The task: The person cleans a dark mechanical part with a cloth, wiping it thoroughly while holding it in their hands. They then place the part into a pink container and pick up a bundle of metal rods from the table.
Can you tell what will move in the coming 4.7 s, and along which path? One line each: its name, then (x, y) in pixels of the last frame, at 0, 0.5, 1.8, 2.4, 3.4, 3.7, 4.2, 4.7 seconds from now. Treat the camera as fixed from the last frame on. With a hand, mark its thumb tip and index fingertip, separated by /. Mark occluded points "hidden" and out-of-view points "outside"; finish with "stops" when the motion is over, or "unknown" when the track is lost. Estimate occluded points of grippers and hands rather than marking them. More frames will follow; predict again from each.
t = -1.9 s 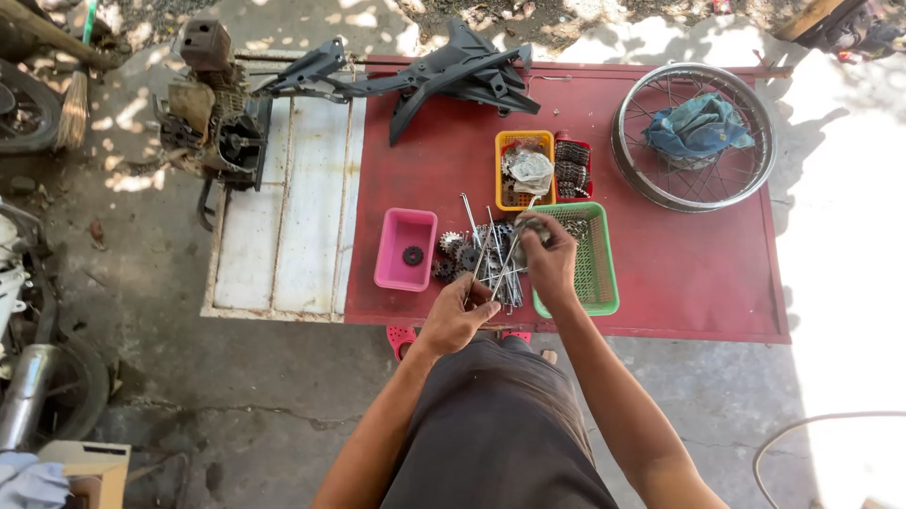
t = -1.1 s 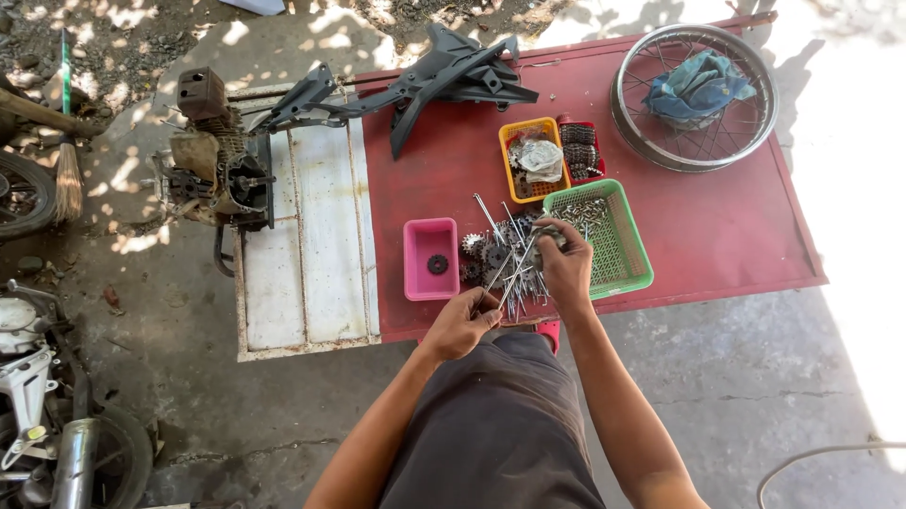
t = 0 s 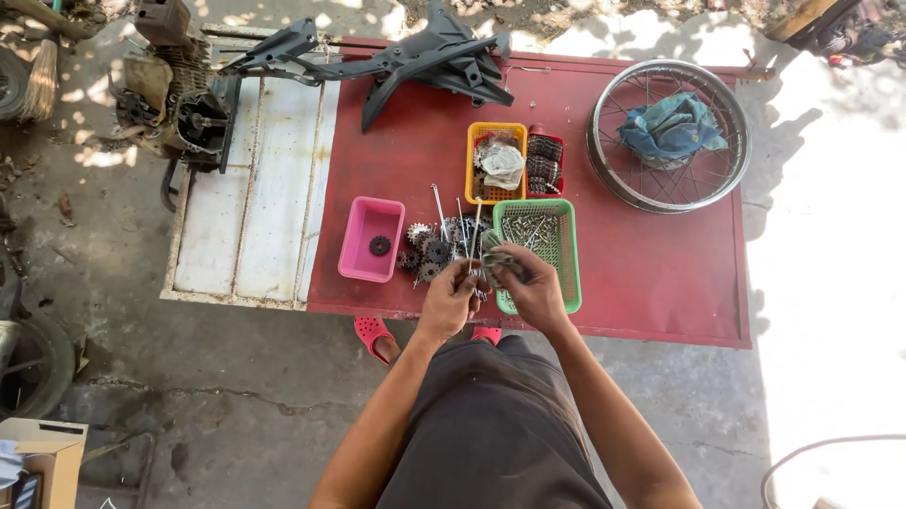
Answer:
dirty grey-green cloth: (495, 259) (440, 259) (451, 273) (470, 266) (398, 264) (406, 255) (504, 226) (484, 253)
silver wheel spoke: (474, 240) (447, 228) (453, 232) (471, 234) (415, 227) (420, 223) (474, 261) hidden
left hand: (472, 279)/(482, 266) (427, 278)/(430, 283) (448, 289)/(440, 289) (458, 300)/(456, 302) (377, 274)/(382, 268) (394, 278)/(393, 274) (465, 287)/(457, 297) (478, 270)/(473, 275)
right hand: (492, 271)/(491, 250) (436, 270)/(431, 251) (449, 282)/(438, 269) (466, 273)/(456, 263) (395, 271)/(389, 259) (404, 263)/(396, 250) (502, 232)/(493, 218) (484, 263)/(470, 249)

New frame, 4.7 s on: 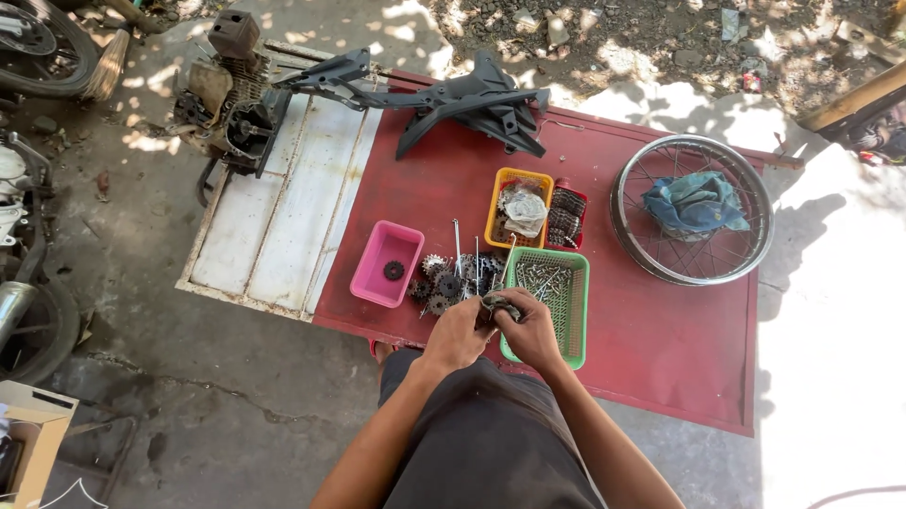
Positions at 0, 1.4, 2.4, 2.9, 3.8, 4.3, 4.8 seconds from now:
dirty grey-green cloth: (500, 305) (428, 295) (497, 290) (486, 291) (476, 284) (441, 300) (526, 289)
silver wheel spoke: hidden (441, 310) (508, 259) (490, 257) (467, 309) (482, 278) (496, 330)
left hand: (491, 322)/(486, 327) (405, 317)/(397, 319) (489, 323)/(477, 323) (475, 314)/(471, 330) (414, 322)/(409, 325) (419, 314)/(418, 315) (481, 354)/(474, 349)
right hand: (498, 315)/(487, 300) (428, 297)/(422, 281) (496, 297)/(484, 284) (484, 297)/(473, 287) (467, 289)/(464, 275) (436, 307)/(431, 292) (523, 293)/(517, 279)

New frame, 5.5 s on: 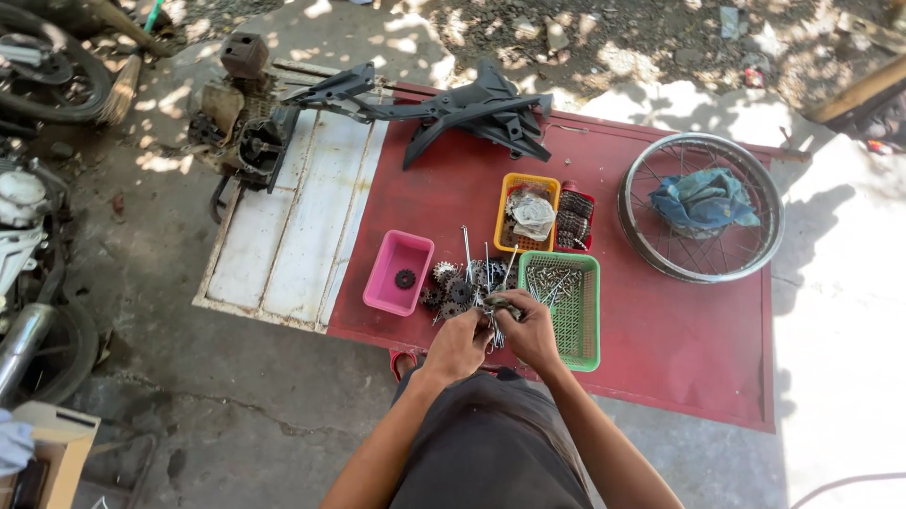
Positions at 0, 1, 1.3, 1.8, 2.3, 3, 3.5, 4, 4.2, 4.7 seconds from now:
dirty grey-green cloth: (501, 304) (493, 339) (503, 345) (475, 335) (445, 311) (454, 307) (459, 309) (442, 321) stops
stack of dark sprockets: hidden hidden hidden (434, 315) (426, 318) (410, 334) (415, 329) (430, 327) (429, 325) (429, 313)
silver wheel spoke: (508, 271) (528, 317) stops
silver wheel spoke: hidden (454, 322) (458, 316) (465, 320) (477, 317) stops
left hand: (488, 335)/(487, 335) (443, 345)/(450, 336) (444, 342)/(444, 343) (431, 333)/(431, 336) (428, 326)/(426, 326) (412, 339)/(412, 341) (421, 332)/(424, 334) (426, 340)/(423, 341) (427, 334)/(426, 340) (423, 296)/(434, 305)
right hand: (498, 314)/(485, 300) (487, 339)/(490, 326) (496, 348)/(498, 339) (470, 335)/(472, 337) (439, 316)/(453, 297) (447, 322)/(459, 300) (456, 308)/(461, 309) (436, 322)/(440, 324) (432, 323)/(438, 326) (436, 319)/(442, 306)

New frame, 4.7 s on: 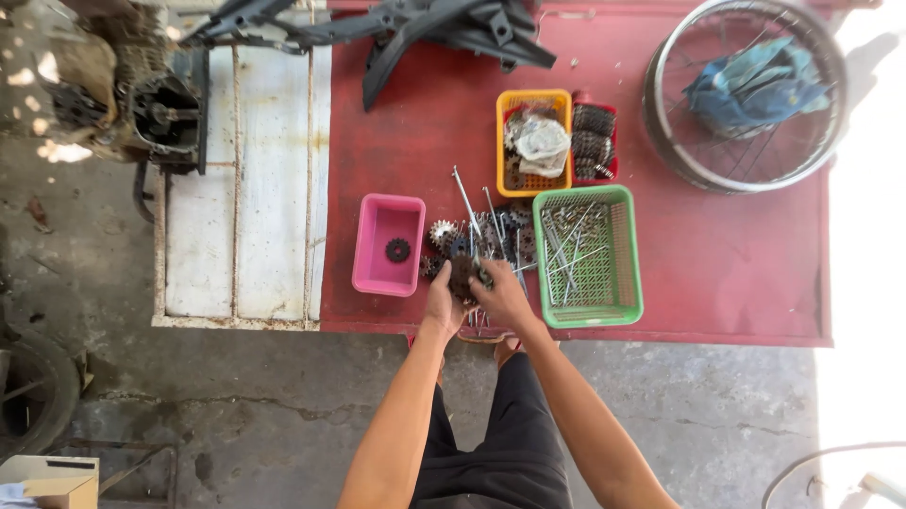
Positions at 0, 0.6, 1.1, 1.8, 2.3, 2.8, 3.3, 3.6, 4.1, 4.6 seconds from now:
dirty grey-green cloth: (483, 276) (515, 308) (482, 294) (562, 283) (592, 332) (532, 339) (472, 304) (497, 326) (645, 294) (571, 315)
stack of dark sprockets: (462, 277) (485, 295) (456, 301) (507, 285) (575, 311) (511, 293) (445, 298) (466, 314) (566, 308) (538, 308)
left hand: (448, 256)/(463, 262) (468, 267)/(483, 267) (468, 265)/(473, 271) (517, 291)/(521, 244) (589, 327)/(584, 265) (522, 313)/(520, 258) (458, 313)/(470, 262) (482, 328)/(497, 273) (575, 321)/(571, 266) (560, 316)/(543, 263)
right hand: (473, 284)/(475, 263) (505, 331)/(506, 279) (463, 332)/(483, 254) (585, 288)/(577, 247) (605, 333)/(595, 326) (549, 327)/(545, 324) (481, 348)/(470, 317) (504, 329)/(498, 304) (647, 292)/(630, 275) (597, 343)/(571, 313)

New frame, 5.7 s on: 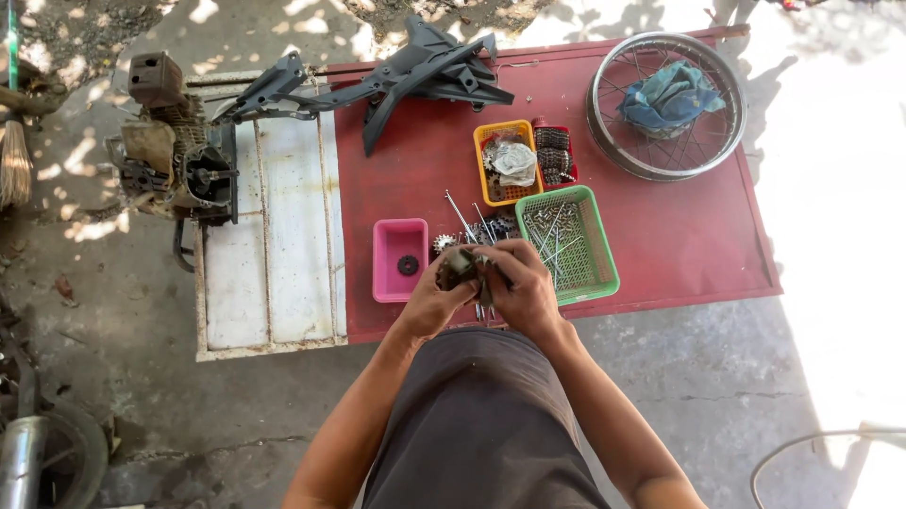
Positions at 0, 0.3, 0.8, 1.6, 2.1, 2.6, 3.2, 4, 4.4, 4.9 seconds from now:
dirty grey-green cloth: (464, 264) (509, 252) (529, 244) (435, 261) (434, 263) (477, 251) (531, 247) (475, 255) (457, 270) (489, 243)
stack of dark sprockets: (456, 271) (488, 261) (516, 271) (430, 266) (421, 271) (451, 267) (506, 262) (447, 265) (426, 277) (459, 277)
left hand: (477, 284)/(478, 246) (512, 267)/(505, 230) (538, 276)/(520, 243) (448, 276)/(442, 243) (439, 285)/(440, 246) (466, 268)/(464, 243) (516, 257)/(511, 240) (463, 263)/(453, 240) (441, 275)/(442, 251) (472, 277)/(471, 251)
right hand: (483, 264)/(474, 251) (516, 258)/(508, 247) (541, 245)/(533, 232) (458, 284)/(444, 265) (440, 292)/(435, 276) (476, 275)/(482, 253) (533, 256)/(531, 240) (481, 272)/(483, 258) (461, 294)/(465, 277) (488, 257)/(488, 241)

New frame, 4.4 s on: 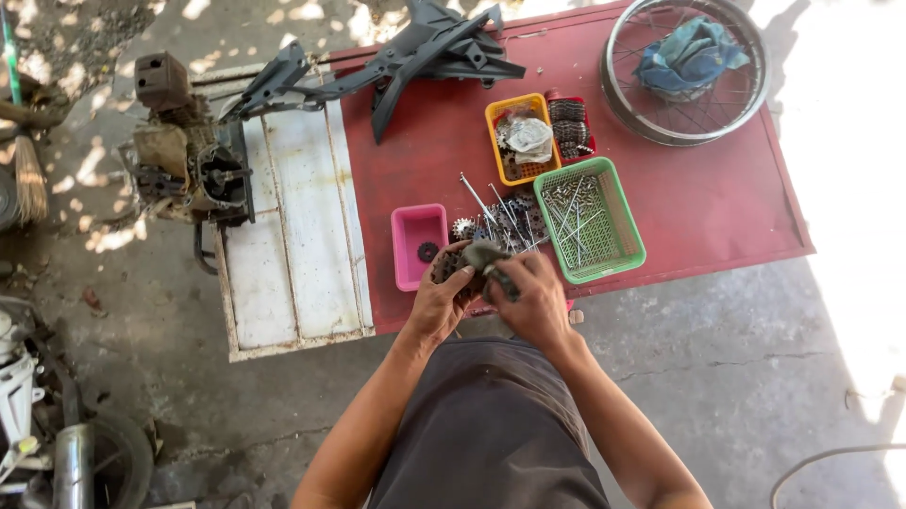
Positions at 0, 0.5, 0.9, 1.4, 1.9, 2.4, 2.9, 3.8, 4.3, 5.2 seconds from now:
dirty grey-green cloth: (487, 260) (519, 231) (546, 218) (557, 224) (511, 235) (474, 246) (481, 242) (581, 207) (518, 238) (508, 235)
stack of dark sprockets: (456, 269) (489, 267) (527, 258) (546, 262) (498, 265) (456, 269) (464, 265) (537, 243) (484, 251) (476, 261)
left hand: (471, 265)/(471, 242) (503, 266)/(500, 239) (544, 260)/(532, 233) (564, 258)/(544, 231) (516, 262)/(505, 236) (472, 271)/(471, 243) (484, 266)/(480, 237) (542, 245)/(525, 224) (479, 236)/(485, 217) (493, 258)/(490, 232)
right hand: (493, 283)/(496, 266) (519, 245)/(518, 229) (552, 235)/(548, 218) (566, 234)/(559, 218) (521, 255)/(514, 238) (479, 268)/(473, 253) (488, 265)/(482, 249) (565, 221)/(562, 199) (519, 253)/(518, 235) (507, 271)/(498, 250)

